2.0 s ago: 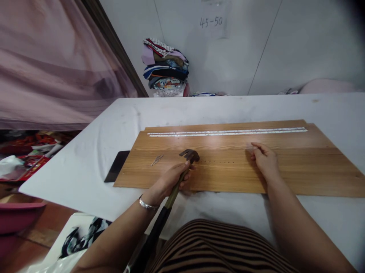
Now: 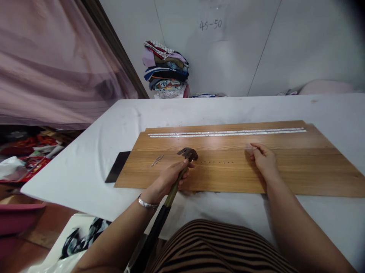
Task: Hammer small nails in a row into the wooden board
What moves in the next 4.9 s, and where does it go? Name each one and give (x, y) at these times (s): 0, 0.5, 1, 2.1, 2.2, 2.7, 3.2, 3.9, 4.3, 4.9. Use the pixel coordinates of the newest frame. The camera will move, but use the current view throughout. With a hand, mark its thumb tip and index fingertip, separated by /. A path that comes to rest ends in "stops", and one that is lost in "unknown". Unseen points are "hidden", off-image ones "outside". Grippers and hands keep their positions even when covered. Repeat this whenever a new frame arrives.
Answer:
claw hammer with yellow and black handle: (168, 203) (168, 203) (168, 203) (166, 187) (173, 161) (234, 188) (233, 203) (225, 201) stops
left hand: (188, 158)/(192, 167) (188, 158)/(192, 167) (188, 158)/(192, 167) (180, 131)/(184, 141) (167, 107)/(174, 121) (220, 140)/(223, 147) (185, 170)/(187, 171) (181, 170)/(185, 168) stops
right hand: (252, 148)/(248, 145) (253, 148)/(248, 145) (252, 148)/(248, 144) (246, 146)/(243, 145) (237, 148)/(234, 146) (220, 170)/(218, 165) (207, 179)/(213, 173) (200, 178)/(201, 167) (200, 176)/(201, 164) (201, 176)/(200, 162)

